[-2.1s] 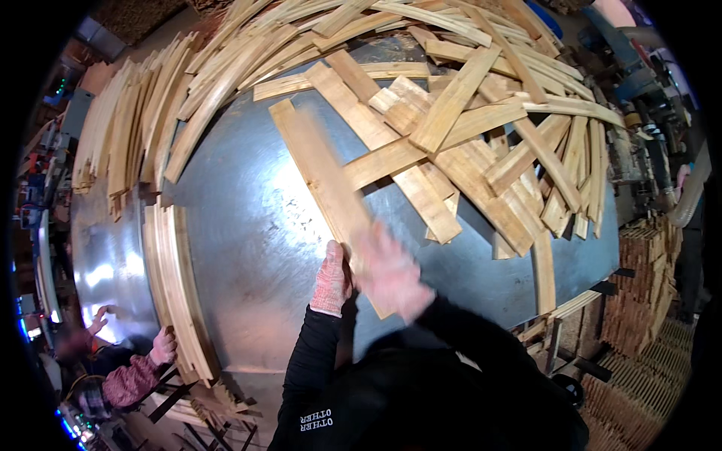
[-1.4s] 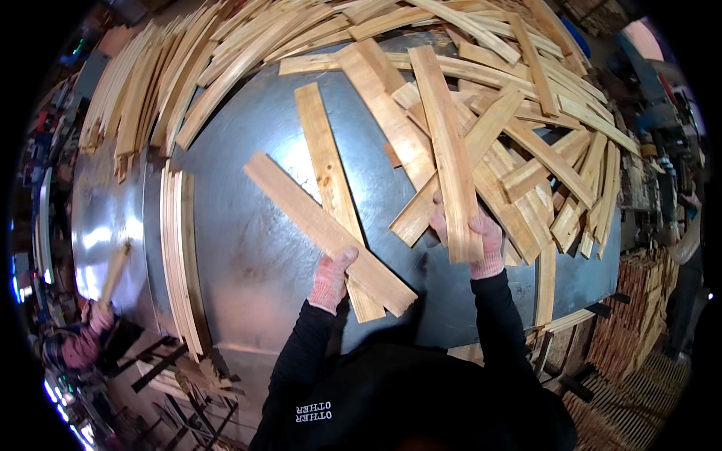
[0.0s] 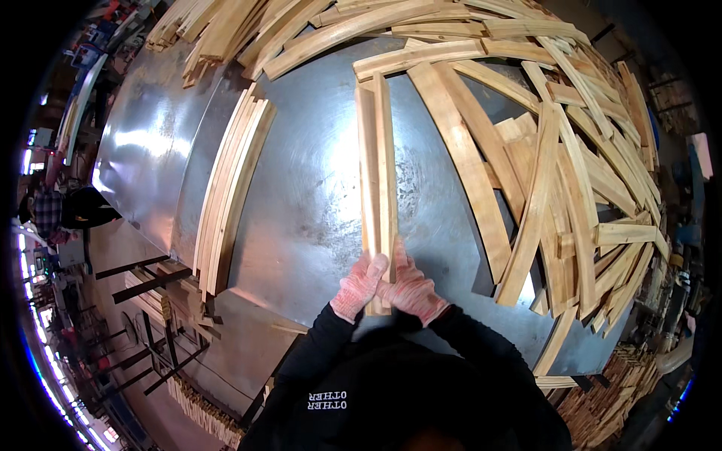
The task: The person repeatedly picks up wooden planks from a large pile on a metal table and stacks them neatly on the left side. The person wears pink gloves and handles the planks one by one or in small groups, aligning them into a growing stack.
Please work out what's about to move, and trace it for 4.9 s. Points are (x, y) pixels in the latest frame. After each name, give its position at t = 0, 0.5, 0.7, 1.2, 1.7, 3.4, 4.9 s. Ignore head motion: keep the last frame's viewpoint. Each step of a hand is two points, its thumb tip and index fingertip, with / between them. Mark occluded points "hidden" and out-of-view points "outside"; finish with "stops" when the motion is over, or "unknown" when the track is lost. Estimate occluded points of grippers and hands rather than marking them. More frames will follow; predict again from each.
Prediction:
knotty yellowish wooden plank: (368, 192) (373, 192) (361, 201) (352, 194) (322, 203) (337, 212) (286, 200)
pale pinkish wooden plank: (373, 192) (401, 179) (355, 205) (345, 197) (318, 204) (344, 225) (294, 204)
wide tan wooden plank: (386, 186) (411, 179) (371, 204) (356, 202) (327, 209) (355, 222) (305, 208)
long light wooden plank: (468, 163) (468, 163) (468, 163) (411, 223) (364, 225) (364, 224) (319, 201)
wide honey-colored wooden plank: hidden (531, 217) (531, 217) (531, 217) (551, 249) (177, 161) (188, 186)
left hand: (389, 261)/(385, 250) (382, 260)/(363, 231) (382, 261)/(362, 241) (376, 254)/(331, 226) (336, 271)/(301, 239) (167, 221)/(161, 216) (250, 243)/(238, 233)
right hand: (372, 279)/(401, 237) (417, 275)/(435, 241) (412, 257)/(435, 225) (418, 242)/(440, 216) (541, 270)/(524, 247) (514, 205)/(533, 182) (283, 247)/(309, 216)

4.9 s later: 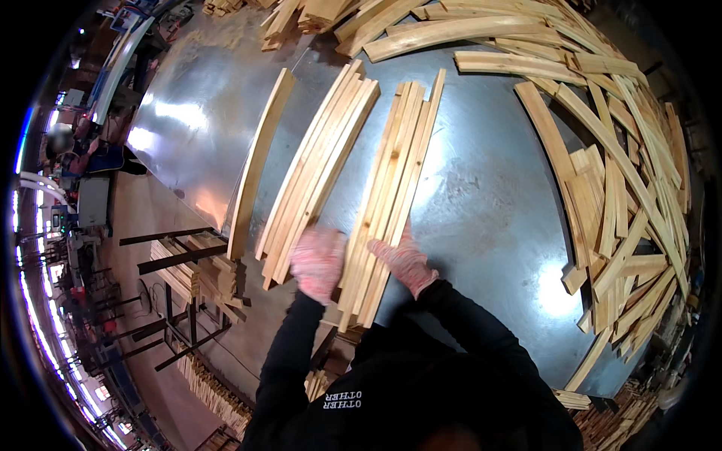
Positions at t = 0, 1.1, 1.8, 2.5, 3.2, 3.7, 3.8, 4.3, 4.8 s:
knotty yellowish wooden plank: (373, 192) (326, 177) stops
pale pinkish wooden plank: (382, 197) (335, 181) stops
wide tan wooden plank: (393, 203) (345, 184) stops
long light wooden plank: (407, 197) (366, 177) stops
flat tan wooden plank: hidden (494, 183) (466, 212) (469, 198) stops
yellowish wooden plank: hidden (597, 139) (564, 192) outside outside stops
wooden plank with dark knots: hidden hidden (618, 230) (611, 215) (502, 199) (412, 182) (412, 184) (475, 177) (515, 198)
pale knotty wooden plank: (519, 64) (519, 64) (519, 64) (519, 64) (519, 64) (413, 66) (416, 66) (469, 156) (501, 225)
light pine plank: hidden hidden hidden hidden hidden hidden hidden (561, 138) (577, 151)
left hand: (333, 232)/(317, 220) (502, 205)/(499, 206) (470, 227)/(448, 207) (377, 41)/(368, 49) (490, 271)/(486, 258) (413, 275)/(405, 267) (419, 285)/(418, 281) (459, 206)/(458, 199) (506, 235)/(498, 225)
right hand: (371, 242)/(397, 212) (560, 165)/(581, 152) (573, 228)/(553, 212) (574, 247)/(606, 235) (502, 223)/(506, 205) (444, 69)/(443, 48) (447, 61)/(447, 47) (498, 191)/(506, 179) (572, 173)/(576, 169)

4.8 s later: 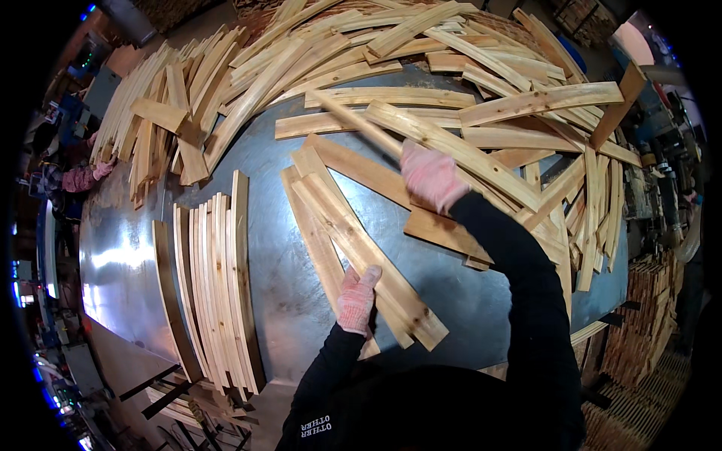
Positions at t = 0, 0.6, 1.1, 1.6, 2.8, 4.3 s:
wooden plank with dark knots: (350, 237) (372, 246) (335, 226) (315, 236) (220, 254) (269, 330)
pale knotty wooden plank: (367, 259) (355, 247) (324, 221) (319, 246) (260, 235) (293, 315)
reddish-brown wooden plank: (367, 175) (372, 198) (421, 244) (433, 268) hidden hidden
light pine plank: (395, 147) (377, 196) (364, 232) (339, 236) (309, 239) (295, 317)
left hand: (373, 267)/(368, 258) (371, 260)/(377, 252) (380, 245)/(359, 240) (375, 270)/(356, 264) (321, 301)/(247, 290) (311, 345)/(290, 328)
right hand: (409, 167)/(413, 160) (432, 236)/(442, 216) (415, 273)/(402, 243) (423, 110)/(423, 103) (328, 293)/(341, 244) (293, 260)/(250, 234)

